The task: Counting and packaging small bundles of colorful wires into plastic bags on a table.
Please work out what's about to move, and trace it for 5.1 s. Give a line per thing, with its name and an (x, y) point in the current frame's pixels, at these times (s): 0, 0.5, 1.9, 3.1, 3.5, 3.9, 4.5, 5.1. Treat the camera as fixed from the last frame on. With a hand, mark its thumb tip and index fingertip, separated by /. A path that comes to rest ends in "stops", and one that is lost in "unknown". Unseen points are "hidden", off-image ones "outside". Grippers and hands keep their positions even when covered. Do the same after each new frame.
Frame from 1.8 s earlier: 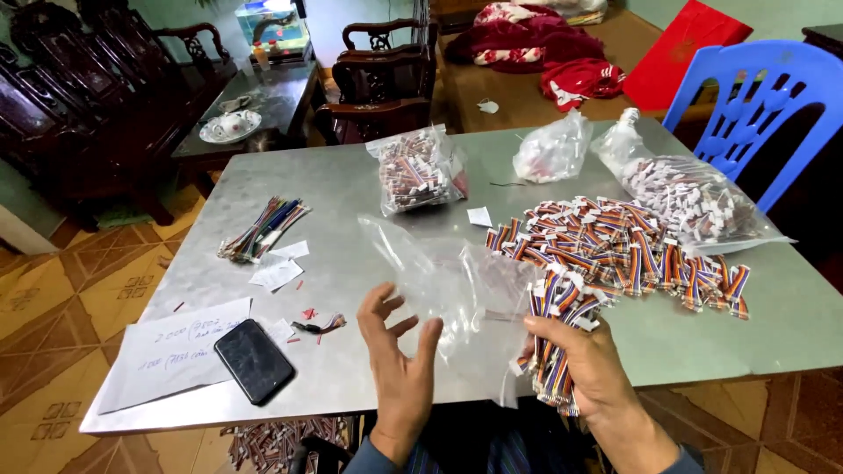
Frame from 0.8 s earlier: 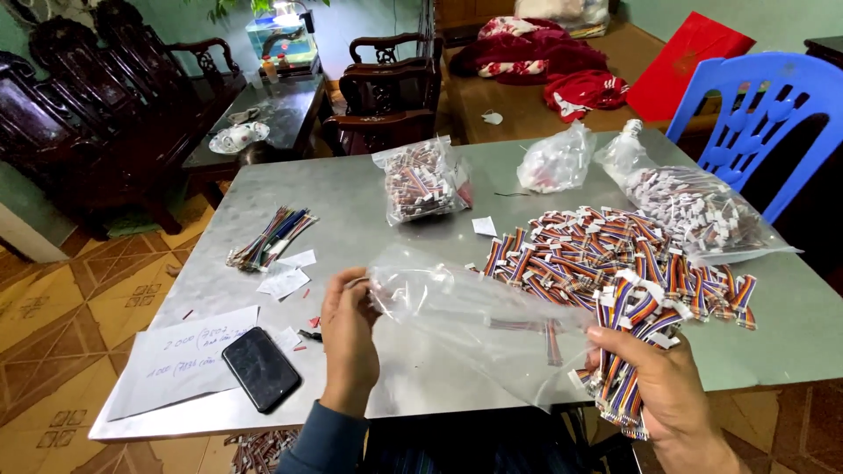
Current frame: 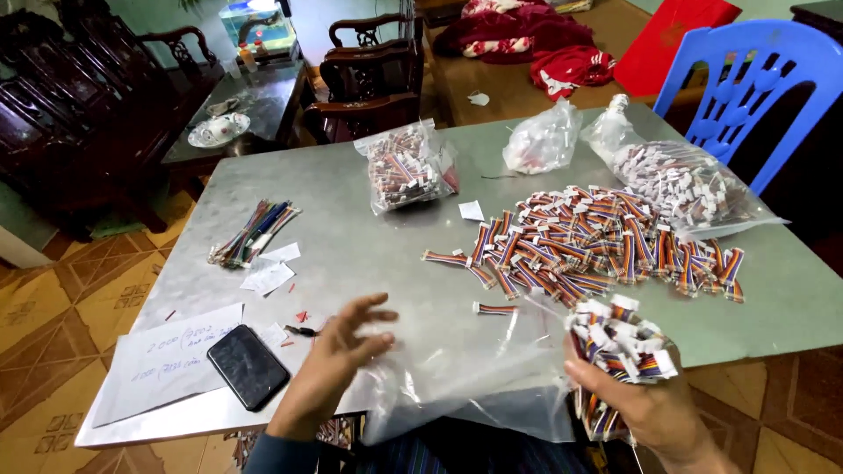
clear plastic zip bag: (464, 375) (400, 353) (424, 299) (510, 363) (469, 347) (405, 312) (372, 289) (372, 289)
bundle of colorful ribbon wires: (616, 362) (521, 376) (476, 342) (459, 320) (424, 342) (370, 302) (346, 282) (346, 282)
left hand: (392, 338)/(389, 296) (479, 411)/(468, 352) (469, 378)/(463, 354) (531, 465)/outside (479, 412)/(478, 424) (403, 325)/(399, 311) (479, 371)/(477, 350) (493, 299)/(490, 304)
right hand: (568, 367)/(566, 359) (491, 366)/(494, 336) (458, 343)/(456, 347) (463, 339)/(445, 304) (409, 336)/(410, 334) (381, 292)/(373, 282) (531, 316)/(575, 262) (530, 299)/(559, 273)

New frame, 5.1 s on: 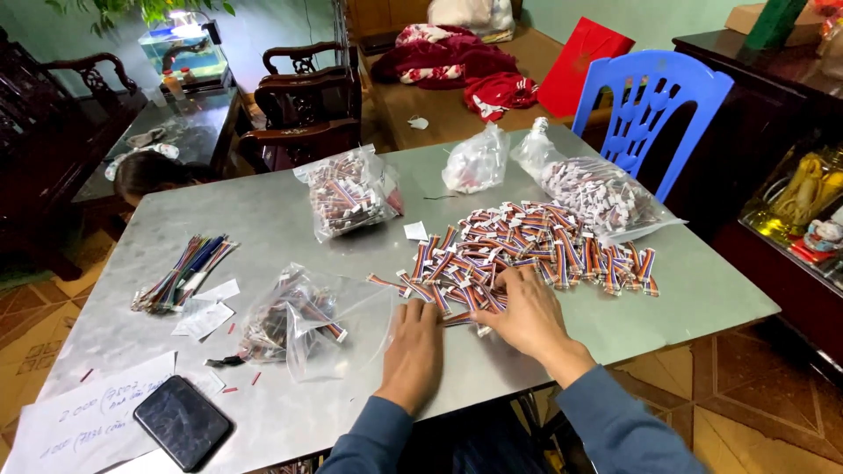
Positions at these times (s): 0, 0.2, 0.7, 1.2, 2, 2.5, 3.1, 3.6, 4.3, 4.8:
bundle of colorful ribbon wires: hidden hidden hidden hidden (416, 280) (415, 292) (412, 291) (400, 285) (379, 285) (366, 292)
left hand: (440, 322)/(438, 327) (425, 316)/(423, 309) (461, 289)/(416, 281) (436, 311)/(415, 280) (428, 292)/(397, 265) (430, 272)/(433, 284) (432, 280)/(424, 279) (420, 280)/(421, 306) (397, 277)/(396, 284) (380, 276)/(371, 281)
right hand: (475, 318)/(499, 289) (475, 324)/(517, 269) (462, 336)/(462, 317) (472, 305)/(496, 276) (494, 286)/(494, 274) (467, 290)/(468, 278) (426, 243)/(433, 269) (437, 267)/(417, 255) (413, 236)/(437, 257) (403, 267)/(415, 237)

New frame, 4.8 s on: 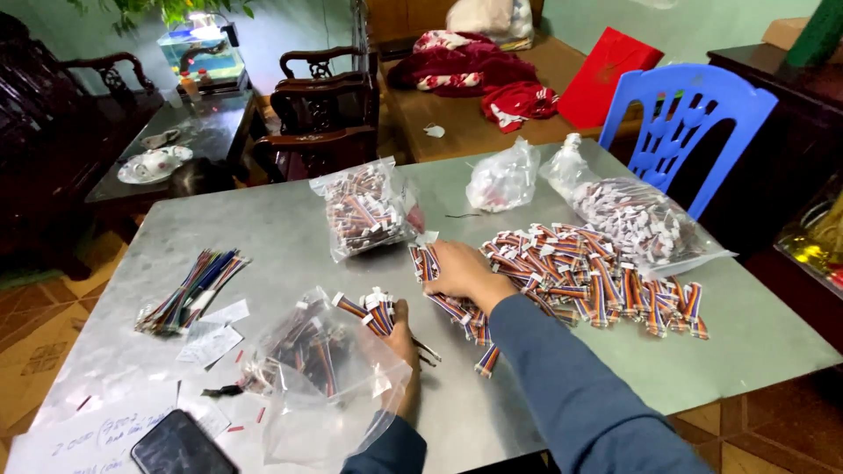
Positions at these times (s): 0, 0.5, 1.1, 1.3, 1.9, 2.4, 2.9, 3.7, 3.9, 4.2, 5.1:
bundle of colorful ribbon wires: (385, 320) (391, 316) (385, 315) (385, 314) (381, 316) (381, 323) (421, 322) (409, 326) (413, 325) (410, 331) (421, 319)
left hand: (401, 303)/(390, 307) (409, 303)/(387, 309) (403, 300)/(391, 312) (409, 294)/(400, 315) (386, 304)/(387, 312) (402, 302)/(407, 299) (448, 303)/(433, 300) (429, 302)/(405, 304) (429, 314)/(394, 320) (430, 318)/(409, 310) (451, 297)/(427, 293)
right hand: (425, 293)/(439, 260) (438, 283)/(453, 277) (435, 270)/(438, 268) (426, 280)/(430, 282) (466, 332)/(502, 284) (516, 313)/(523, 290) (505, 308)/(500, 292) (464, 329)/(500, 297) (471, 325)/(493, 308) (441, 315)/(474, 300) (450, 309)/(436, 292)

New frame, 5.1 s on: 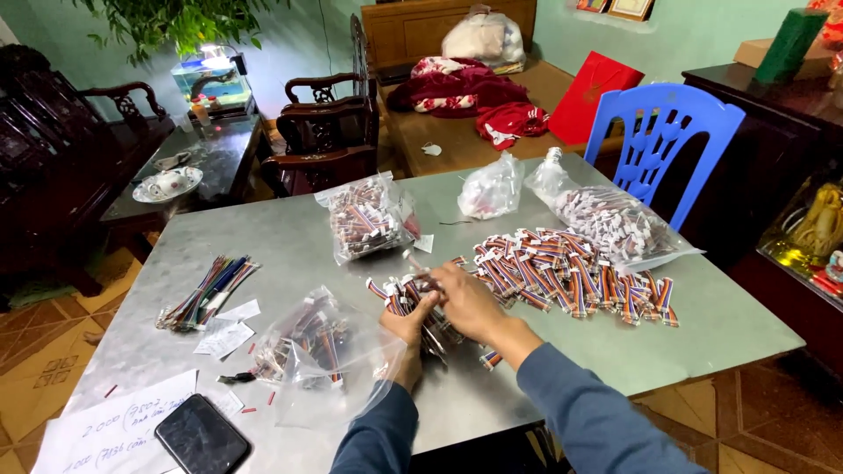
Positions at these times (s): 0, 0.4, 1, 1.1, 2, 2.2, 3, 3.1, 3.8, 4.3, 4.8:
bundle of colorful ribbon wires: (416, 308) (404, 307) (394, 315) (389, 319) (397, 328) (398, 326) (414, 316) (410, 314) (393, 313) (383, 319) (417, 314)
left hand: (444, 288)/(423, 287) (428, 272)/(404, 283) (399, 290)/(400, 299) (396, 294)/(395, 301) (413, 310)/(400, 298) (413, 309)/(401, 298) (431, 296)/(413, 300) (428, 289)/(410, 295) (409, 294)/(393, 297) (388, 301)/(384, 305) (442, 302)/(426, 302)
right hand: (442, 298)/(430, 283) (423, 312)/(417, 309) (510, 348)/(507, 339) (510, 339)/(511, 333) (458, 312)/(476, 289) (462, 308)/(475, 293) (447, 313)/(439, 294) (437, 319)/(423, 300) (430, 334)/(438, 298) (440, 355)/(433, 323) (446, 312)/(433, 292)

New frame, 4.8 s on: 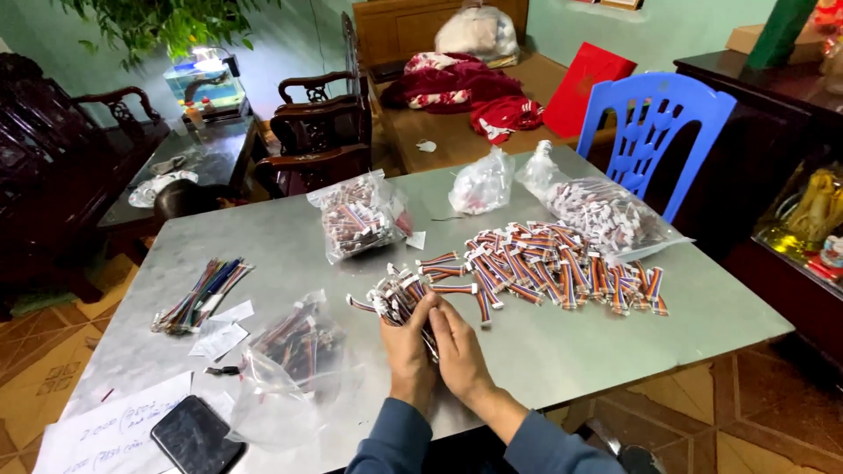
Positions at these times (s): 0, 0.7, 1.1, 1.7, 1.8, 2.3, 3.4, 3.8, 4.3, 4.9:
bundle of colorful ribbon wires: (408, 309) (432, 310) (423, 310) (425, 315) (432, 319) (439, 325) (421, 326) (420, 326) (414, 326) (459, 324)
left hand: (434, 297)/(418, 297) (452, 307)/(430, 283) (441, 298)/(428, 300) (454, 321)/(433, 296) (458, 328)/(432, 300) (470, 331)/(442, 302) (457, 328)/(436, 304) (456, 324)/(436, 306) (444, 324)/(422, 306) (477, 334)/(443, 291)
right hand: (437, 307)/(424, 288) (434, 314)/(426, 257) (452, 315)/(442, 285) (473, 271)/(449, 266) (472, 256)/(456, 239) (402, 303)/(417, 298) (404, 303)/(406, 261) (403, 328)/(395, 274) (421, 298)/(427, 256) (434, 319)/(431, 306)

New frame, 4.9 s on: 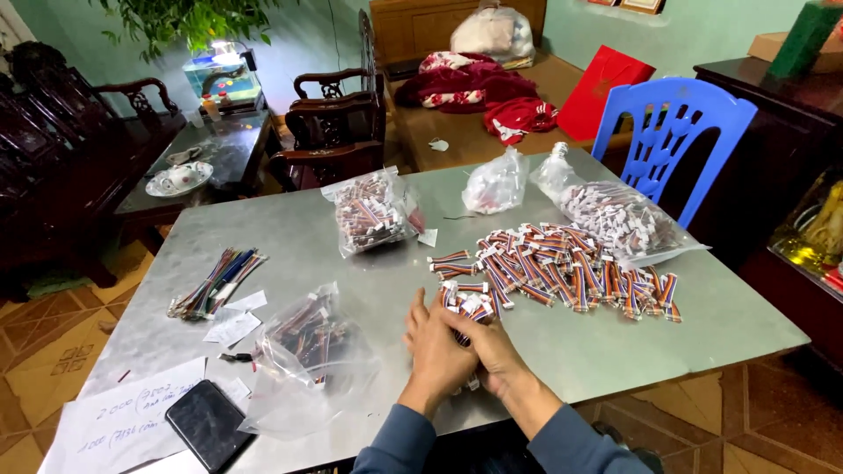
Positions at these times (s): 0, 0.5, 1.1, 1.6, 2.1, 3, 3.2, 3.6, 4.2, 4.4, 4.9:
clear plastic zip bag: (311, 362) (311, 362) (311, 362) (311, 362) (311, 362) (311, 362) (311, 362) (311, 362) (317, 365) (368, 365) (375, 359)
bundle of colorful ribbon wires: (310, 338) (310, 338) (310, 338) (310, 338) (310, 338) (310, 338) (310, 338) (310, 338) (320, 343) (349, 355) (348, 346)
bundle of colorful ribbon wires: (468, 320) (473, 356) (475, 338) (477, 335) (477, 333) (476, 335) (474, 335) (479, 336) (404, 403) (413, 399) (442, 380)
left hand: (485, 331)/(452, 288) (458, 310)/(461, 288) (436, 330)/(450, 326) (478, 365)/(460, 334) (465, 371)/(463, 371) (405, 352)/(418, 345) (404, 339)/(410, 326) (454, 354)/(459, 348) (318, 355)/(311, 331) (353, 346)/(355, 321) (369, 401)/(369, 367)
right hand: (443, 314)/(440, 302) (440, 328)/(435, 317) (447, 329)/(453, 313) (461, 311)/(460, 318) (464, 309)/(467, 313) (466, 304)/(465, 311) (460, 309)/(459, 319) (459, 324)/(458, 325) (391, 429)/(369, 363) (393, 417)/(375, 374) (406, 385)/(406, 397)

